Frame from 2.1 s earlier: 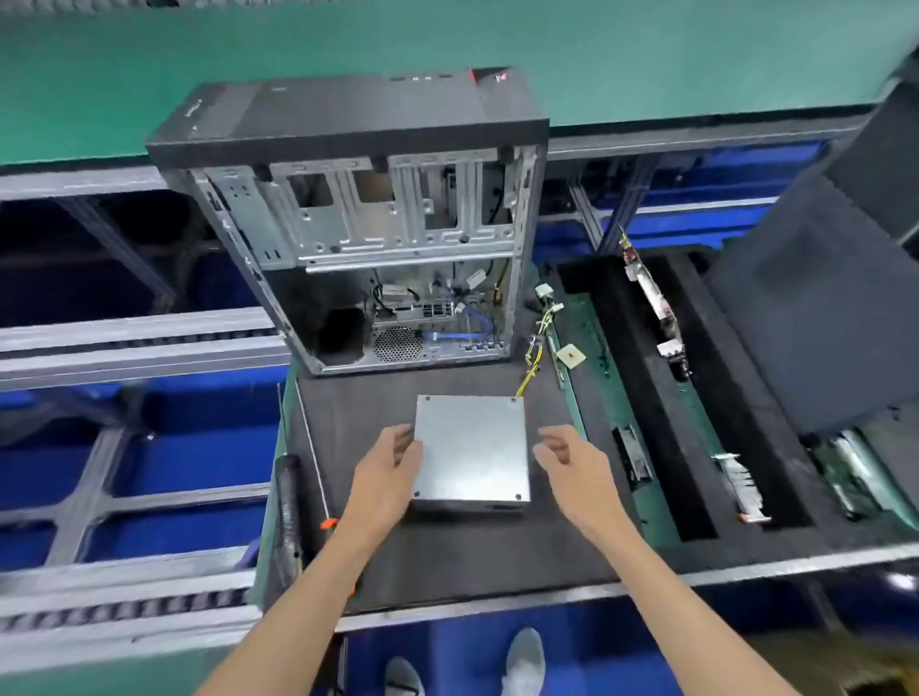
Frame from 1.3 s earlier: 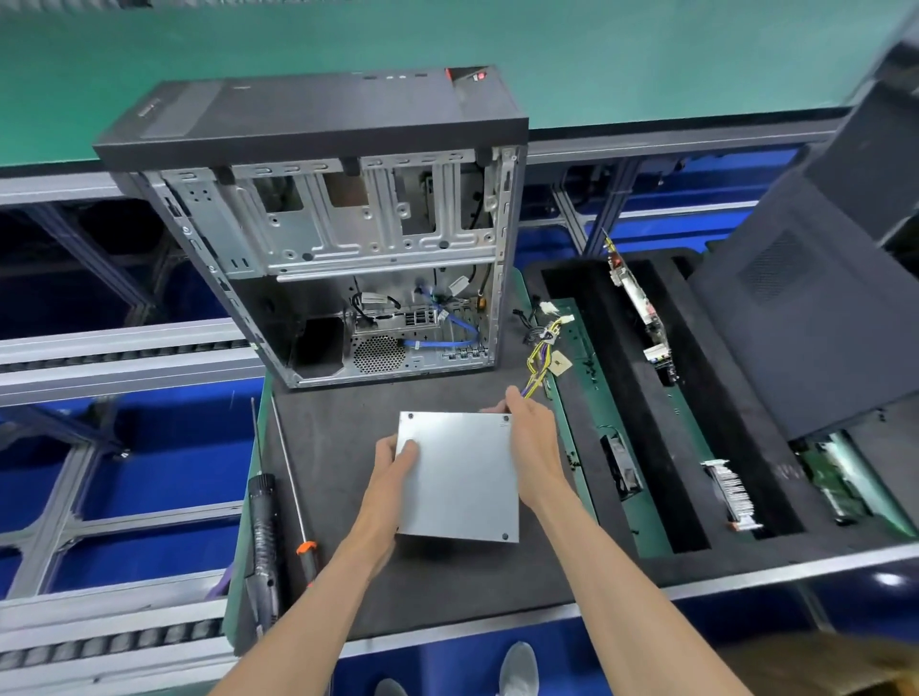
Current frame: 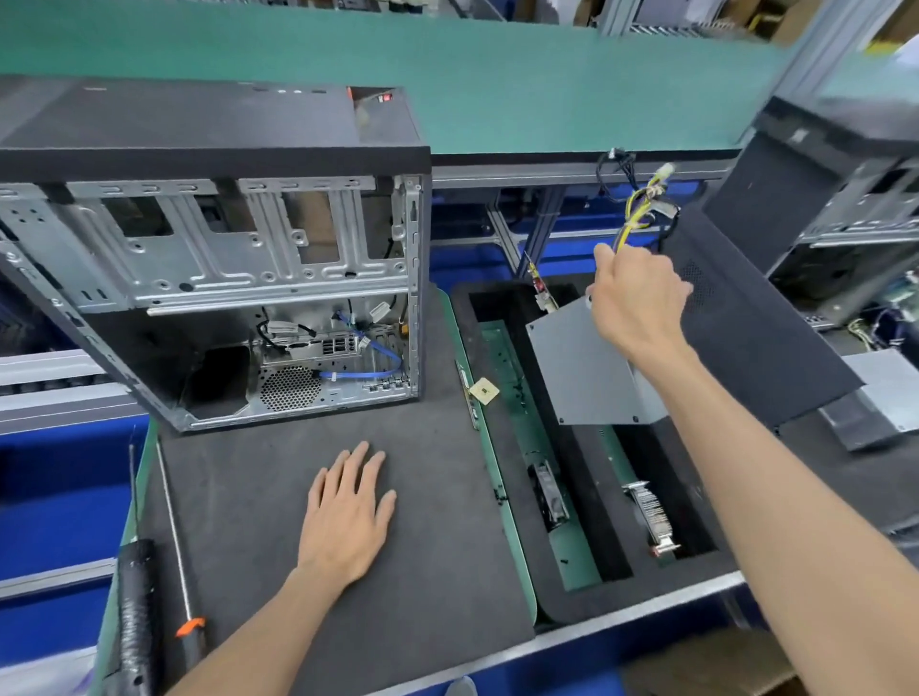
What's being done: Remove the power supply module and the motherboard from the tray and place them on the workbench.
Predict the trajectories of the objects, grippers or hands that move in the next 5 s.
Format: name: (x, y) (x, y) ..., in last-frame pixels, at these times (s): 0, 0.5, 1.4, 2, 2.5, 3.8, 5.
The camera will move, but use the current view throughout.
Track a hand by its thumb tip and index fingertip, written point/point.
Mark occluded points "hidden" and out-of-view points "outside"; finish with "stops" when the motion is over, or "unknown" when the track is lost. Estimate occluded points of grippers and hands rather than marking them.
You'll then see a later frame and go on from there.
gray power supply with yellow cables: (592, 370) (664, 397) (660, 453) (665, 457) (658, 455) stops
green motherboard: (544, 294) (544, 294) (544, 294) (544, 294) (544, 294) (536, 320) (544, 300)
right hand: (617, 252)/(614, 287) (685, 318)/(680, 333) (668, 384)/(662, 396) (662, 380)/(671, 403) (623, 384)/(647, 391) (560, 345)/(584, 324) (576, 299)/(590, 299)

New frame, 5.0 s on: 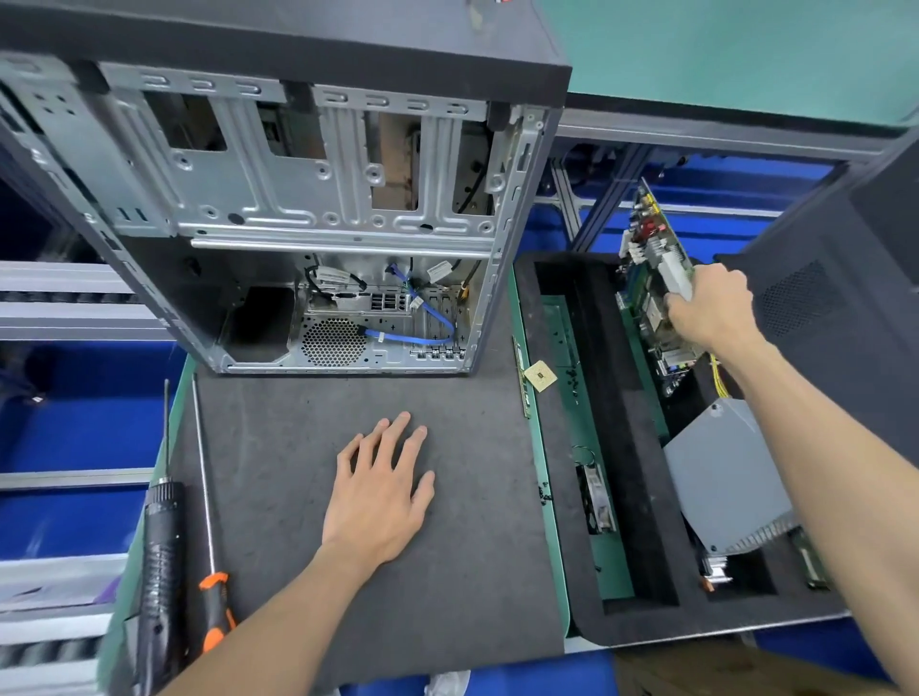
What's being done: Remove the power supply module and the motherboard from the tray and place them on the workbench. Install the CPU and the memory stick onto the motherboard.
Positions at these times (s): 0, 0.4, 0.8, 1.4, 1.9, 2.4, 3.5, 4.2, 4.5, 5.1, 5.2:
green motherboard: (661, 294) (696, 272) (739, 354) (484, 544) (374, 525) (359, 539) (349, 553) stops
small square CPU chip: (540, 376) (540, 376) (540, 376) (540, 376) (540, 376) (540, 376) (540, 376) (539, 377) (537, 375) (448, 463) (418, 481)
left hand: (422, 471)/(411, 433) (422, 473)/(412, 434) (424, 471)/(415, 429) (384, 476)/(402, 473) (300, 470)/(301, 457) (300, 466)/(274, 479) (377, 500)/(369, 474) (372, 469)/(370, 478) (373, 470)/(371, 480) (364, 483)/(363, 474) (348, 488)/(354, 472)
right hand: (674, 291)/(692, 294) (720, 268)/(744, 267) (796, 351)/(807, 349) (562, 541)/(584, 508) (451, 513)/(491, 528) (445, 521)/(496, 552) (366, 464)/(384, 450) (545, 391)/(557, 367) (543, 385)/(555, 373) (441, 499)/(457, 448) (410, 520)/(426, 465)

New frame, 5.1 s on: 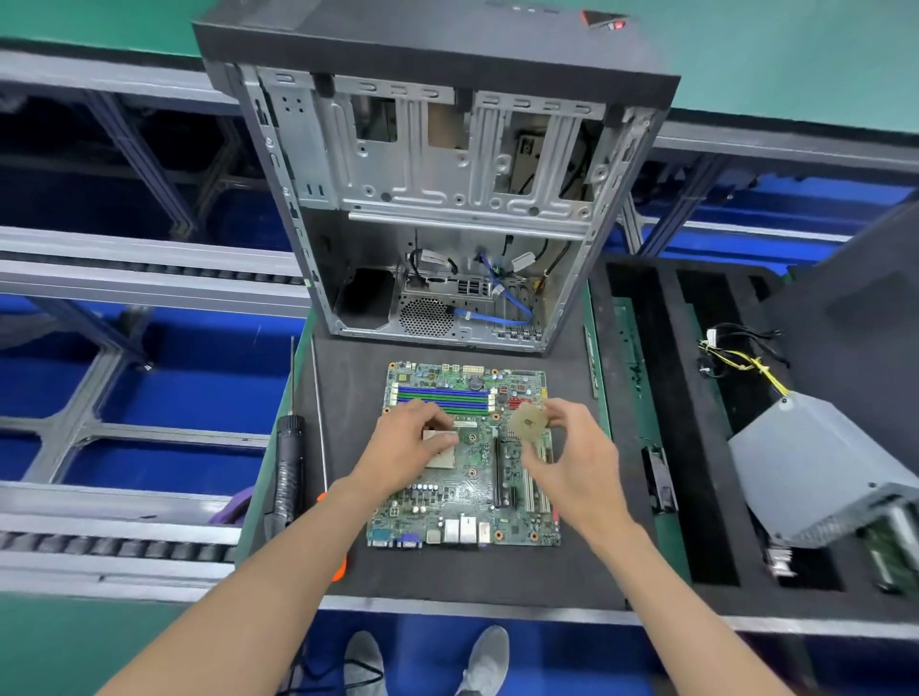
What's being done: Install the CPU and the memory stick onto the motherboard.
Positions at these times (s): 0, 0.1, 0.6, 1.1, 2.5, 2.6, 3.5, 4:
small square CPU chip: (528, 420) (502, 432) (437, 472) (436, 482) (429, 452) (432, 451) (438, 452) (440, 450)
left hand: (454, 431)/(453, 424) (442, 431)/(448, 418) (435, 462)/(443, 442) (434, 469)/(445, 465) (439, 473)/(433, 432) (441, 471)/(438, 430) (446, 472)/(444, 428) (450, 460)/(443, 437)
right hand: (523, 448)/(540, 404) (496, 461)/(514, 414) (444, 495)/(453, 438) (445, 476)/(449, 449) (489, 457)/(474, 445) (486, 463)/(464, 451) (486, 471)/(454, 429) (488, 473)/(462, 436)

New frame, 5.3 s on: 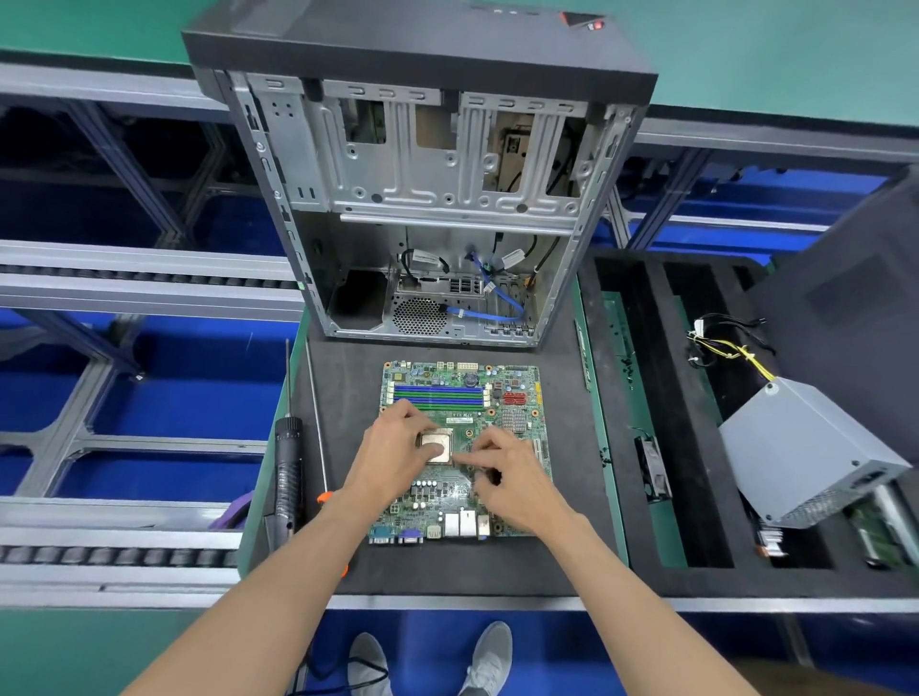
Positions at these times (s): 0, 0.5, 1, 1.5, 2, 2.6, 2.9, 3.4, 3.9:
green memory stick: (584, 356) (584, 356) (584, 356) (584, 352) (568, 357) (431, 374) (434, 369) (431, 379) (430, 381)
left hand: (441, 442)/(437, 421) (382, 370)/(382, 384) (384, 371)/(376, 391) (374, 366)/(383, 384) (373, 366)/(384, 385) (393, 344)/(404, 350) (392, 352)/(394, 344) (375, 380)/(391, 376) (375, 378)/(392, 377)
right hand: (477, 469)/(451, 451) (499, 375)/(498, 390) (497, 372)/(502, 385) (586, 369)/(588, 379) (579, 391)/(568, 398) (467, 398)/(459, 406) (474, 382)/(465, 377) stops

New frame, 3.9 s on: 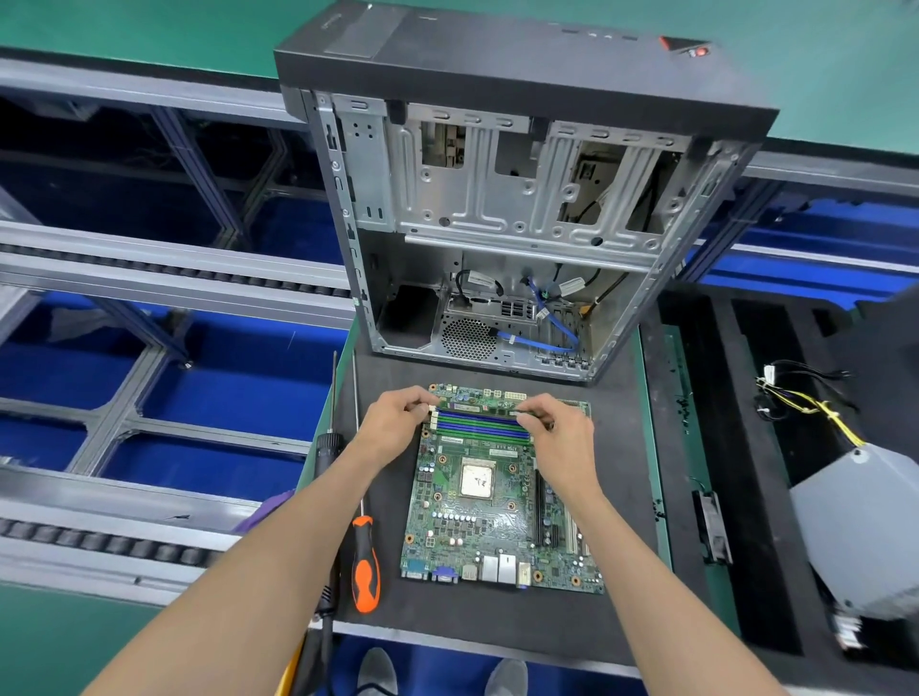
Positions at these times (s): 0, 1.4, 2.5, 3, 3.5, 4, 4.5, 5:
green memory stick: (477, 410) (490, 411) (487, 412) (484, 419) (488, 420) (484, 421) (511, 420) (511, 420)
left hand: (420, 402)/(438, 403) (443, 401)/(449, 403) (452, 402)/(443, 402) (456, 403)/(431, 403) (446, 397)/(444, 416) (426, 427)/(431, 431) (505, 443)/(502, 394) (673, 500)/(681, 452)
right hand: (525, 415)/(518, 413) (542, 411)/(533, 411) (527, 409)/(529, 416) (522, 410)/(546, 419) (545, 423)/(543, 445) (557, 444)/(545, 419) (568, 465)/(555, 428) (749, 517)/(755, 485)

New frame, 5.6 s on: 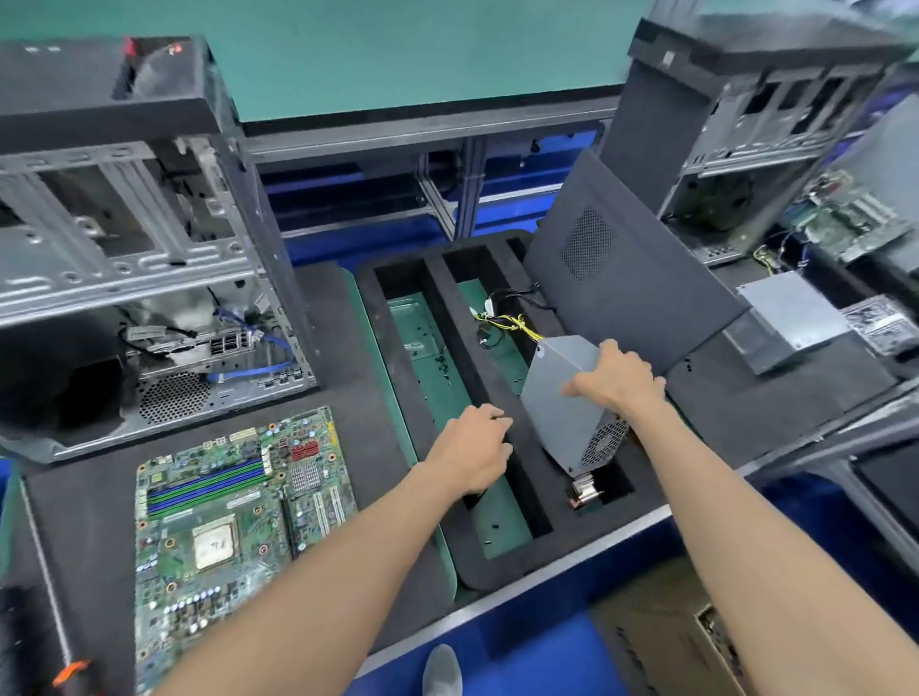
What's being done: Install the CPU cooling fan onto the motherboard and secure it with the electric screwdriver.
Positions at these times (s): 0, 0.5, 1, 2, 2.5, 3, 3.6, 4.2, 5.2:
gray power supply with yellow cables: (574, 405) (547, 342) (513, 309) (513, 323) stops
CPU cooling fan with heatsink: (584, 489) (584, 489) (584, 489) (584, 489) (575, 473) (574, 470) (578, 411) (394, 410) (218, 490)
left hand: (501, 440)/(501, 424) (506, 434)/(504, 410) (491, 431)/(504, 409) (483, 425)/(507, 402) (480, 436)/(511, 399) (478, 434)/(510, 399) (492, 437)/(512, 404) (381, 455)/(388, 419) (115, 562)/(158, 500)
right hand: (565, 389)/(604, 356) (536, 334)/(590, 298) (497, 319)/(548, 274) (552, 408)/(558, 390) (556, 463)/(556, 428) (552, 462)/(550, 433) (570, 402)/(574, 377) (424, 409)/(420, 389) (250, 492)/(253, 461)

